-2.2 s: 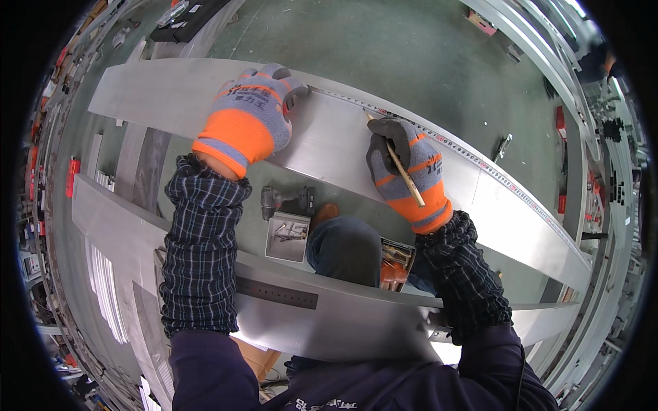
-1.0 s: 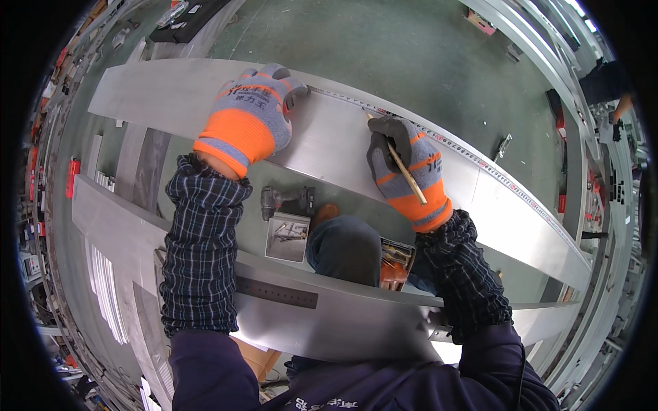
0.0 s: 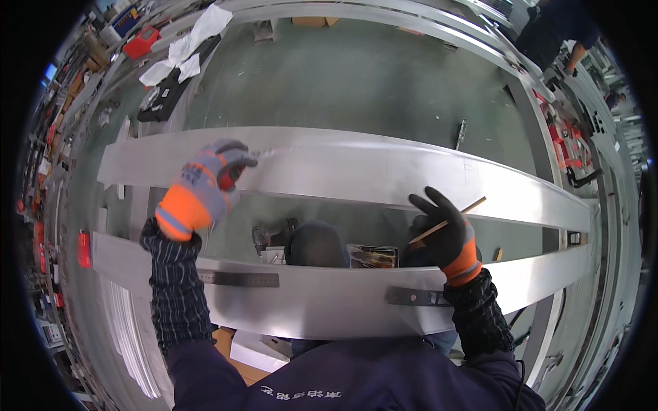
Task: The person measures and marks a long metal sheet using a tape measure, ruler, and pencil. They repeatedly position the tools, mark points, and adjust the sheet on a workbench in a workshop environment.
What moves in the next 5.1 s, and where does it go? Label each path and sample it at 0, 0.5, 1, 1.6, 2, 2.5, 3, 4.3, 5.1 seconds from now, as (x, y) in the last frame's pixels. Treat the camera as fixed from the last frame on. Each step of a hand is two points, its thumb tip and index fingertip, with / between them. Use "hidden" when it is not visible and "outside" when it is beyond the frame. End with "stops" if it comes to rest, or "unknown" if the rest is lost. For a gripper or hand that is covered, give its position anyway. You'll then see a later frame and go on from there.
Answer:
red tape measure: (227, 180) (304, 280) (314, 313) (282, 335) (282, 330) (282, 324) stops
wooden pencil: (447, 221) (547, 242) (528, 248) (495, 257) (476, 260) (491, 242) (460, 215) (336, 150) (319, 152)
steel try square ruler: (224, 278) (224, 278) (224, 278) (224, 278) (224, 278) (201, 271) (250, 175) (283, 183) (285, 184)
left hand: (231, 184)/(251, 166) (307, 288)/(332, 268) (315, 321)/(340, 303) (287, 342)/(299, 319) (293, 331)/(298, 305) (167, 294)/(150, 285) (210, 125)/(213, 105) (260, 129)/(262, 113) (261, 127)/(263, 112)
right hand: (429, 217)/(424, 196) (543, 229)/(530, 212) (538, 237)/(539, 218) (476, 254)/(464, 240) (456, 265)/(442, 259) (474, 239)/(457, 233) (439, 217)/(427, 215) (322, 143)/(319, 134) (304, 152)/(301, 139)

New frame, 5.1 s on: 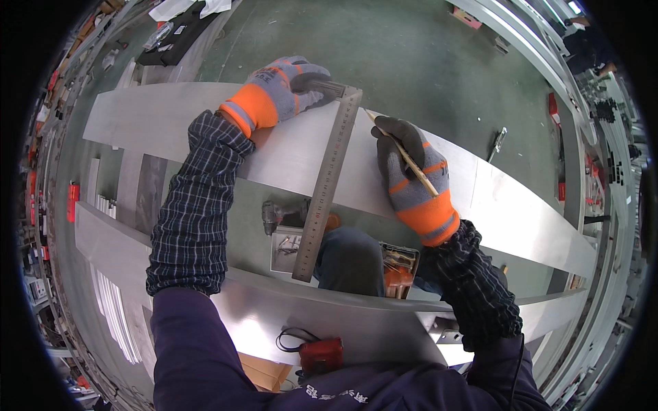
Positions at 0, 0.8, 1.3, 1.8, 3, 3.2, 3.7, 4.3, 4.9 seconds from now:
red tape measure: (321, 354) (321, 354) (321, 354) (321, 354) (314, 357) (326, 356) (449, 364) (439, 286) (440, 285)
wooden pencil: (403, 154) (397, 151) (392, 189) (428, 215) (490, 330) (496, 340) (486, 341) (489, 137) (474, 151)
steel try square ruler: (330, 173) (331, 173) (332, 172) (331, 171) (194, 297) stops
left hand: (314, 94)/(319, 75) (312, 92)/(317, 74) (314, 93)/(321, 74) (313, 91)/(319, 70) (293, 349)/(266, 323) (330, 359)/(321, 331) (444, 377)/(482, 327) (432, 265)/(443, 253) (437, 254)/(437, 249)
right hand: (383, 148)/(382, 129) (376, 148)/(376, 128) (371, 184)/(365, 164) (404, 206)/(398, 182) (485, 327)/(486, 315) (485, 340)/(487, 330) (465, 357)/(473, 335) (482, 143)/(476, 127) (463, 148)/(458, 139)

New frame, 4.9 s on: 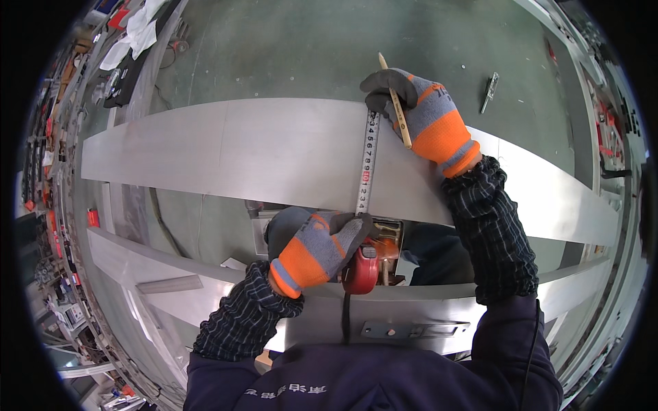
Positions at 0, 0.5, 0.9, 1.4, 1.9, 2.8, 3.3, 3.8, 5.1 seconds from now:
wooden pencil: (395, 100) (446, 102) (458, 118) (454, 143) (447, 145) (447, 143) (461, 157) (456, 179) (443, 178)
left hand: (358, 233)/(366, 225) (365, 226)/(375, 231) (364, 223)/(372, 236) (363, 225)/(370, 237) (363, 225)/(372, 237) (363, 226)/(369, 237) (360, 228)/(368, 236) stops
right hand: (377, 99)/(370, 91) (417, 94)/(404, 80) (428, 109)/(418, 98) (419, 135)/(413, 137) (406, 143)/(404, 133) (410, 142)/(406, 134) (428, 145)/(418, 148) (426, 171)/(416, 164) (404, 171)/(398, 159)

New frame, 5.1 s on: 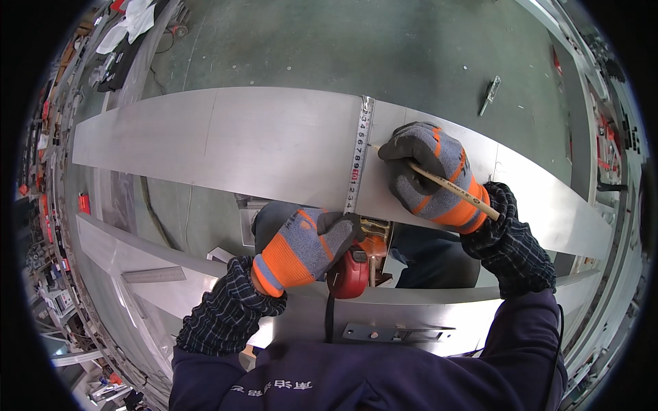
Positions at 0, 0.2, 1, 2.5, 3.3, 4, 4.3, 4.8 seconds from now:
red tape measure: (349, 273) (348, 273) (266, 246) (225, 240) stops
wooden pencil: (437, 180) (441, 178) (453, 160) (273, 99) (277, 97) (270, 119) stops
left hand: (352, 227)/(356, 230) (354, 232)/(357, 230) (264, 198)/(277, 205) (216, 199)/(222, 204) (217, 196)/(225, 209) (213, 193)/(227, 199) (216, 194)/(225, 200) (218, 195)/(225, 199)
right hand: (396, 170)/(390, 158) (399, 171)/(396, 159) (423, 146)/(415, 139) (238, 117)/(234, 105) (240, 118)/(236, 106) (239, 133)/(231, 126) stops

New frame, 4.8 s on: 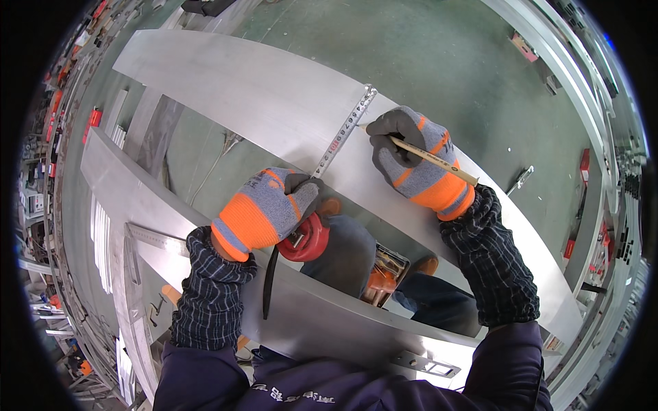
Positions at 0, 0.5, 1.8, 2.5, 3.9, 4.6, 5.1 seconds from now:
red tape measure: (304, 238) (304, 238) (300, 235) (301, 237) (302, 235) (300, 226) (304, 207)
wooden pencil: (418, 152) (421, 151) (445, 136) (424, 144) (448, 123) stops
left hand: (315, 190)/(310, 195) (316, 190)/(312, 194) (310, 188)/(307, 198) (314, 194)/(308, 194) (309, 186)/(310, 198) (306, 180)/(309, 179) (306, 163)/(310, 156)
right hand: (377, 146)/(375, 133) (379, 147)/(378, 133) (402, 124)/(402, 118) (379, 140)/(378, 125) (406, 109)/(405, 104) (415, 102)/(413, 97) (415, 100)/(409, 90)

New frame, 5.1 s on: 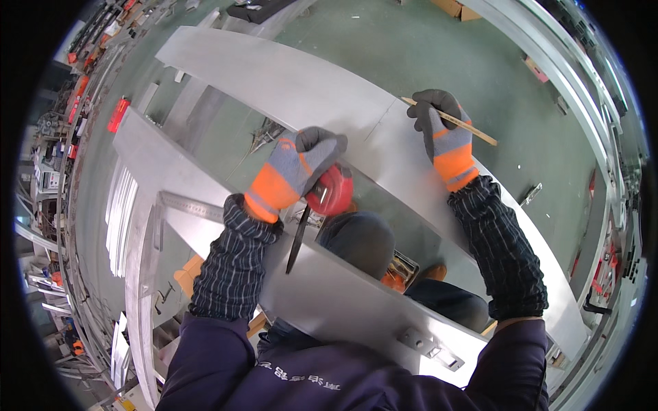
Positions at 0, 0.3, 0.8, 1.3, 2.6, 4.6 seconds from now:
red tape measure: (329, 190) (292, 264) (290, 294) (278, 292) stops
wooden pencil: (450, 119) (514, 216) hidden hidden hidden (310, 298)
long dark lock plate: hidden hidden hidden (252, 305) (252, 305) (235, 287)
left hand: (337, 145)/(339, 144) (294, 228)/(299, 221) (302, 294)/(278, 280) (323, 372)/(324, 359) (289, 292)/(286, 293) (241, 299)/(254, 296)
right hand: (423, 104)/(418, 97) (501, 190)/(490, 165) (476, 312)/(479, 292) (466, 321)/(477, 298) (481, 317)/(488, 296) (290, 290)/(289, 263)

